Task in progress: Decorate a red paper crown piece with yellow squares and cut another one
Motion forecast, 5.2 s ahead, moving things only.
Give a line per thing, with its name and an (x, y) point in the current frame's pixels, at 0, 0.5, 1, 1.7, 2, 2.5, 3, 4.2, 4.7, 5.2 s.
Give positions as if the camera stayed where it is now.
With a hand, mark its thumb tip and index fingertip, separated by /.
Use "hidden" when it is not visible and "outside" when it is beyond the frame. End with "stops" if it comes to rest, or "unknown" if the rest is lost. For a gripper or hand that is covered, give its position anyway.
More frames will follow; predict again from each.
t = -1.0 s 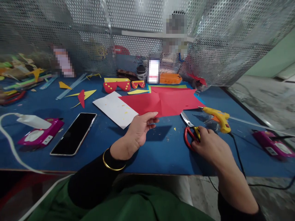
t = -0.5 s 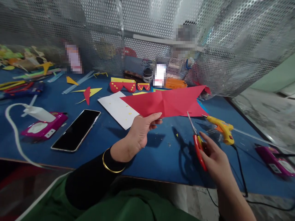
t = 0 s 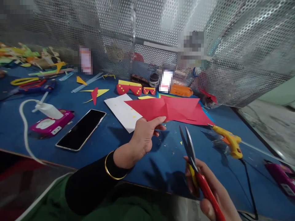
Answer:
red paper sheet: (165, 109) (164, 112) (164, 114) (163, 115) (163, 115) (164, 115) (165, 114) (170, 116) stops
red and yellow scissors: (195, 171) (181, 161) (178, 160) (178, 158) stops
left hand: (168, 116)/(165, 120) (168, 121)/(166, 124) (169, 122)/(167, 124) (171, 123)/(168, 125) (171, 123)/(168, 125) (171, 124)/(169, 125) (171, 123)/(169, 125) (171, 120)/(167, 123) stops
right hand: (206, 205)/(187, 160) (182, 171)/(171, 151) (177, 168)/(168, 151) (176, 167)/(168, 149) (176, 167)/(167, 149) (174, 163)/(166, 151) (171, 162)/(166, 150) (172, 169)/(170, 150) (173, 167)/(166, 162) (171, 164)/(165, 155)

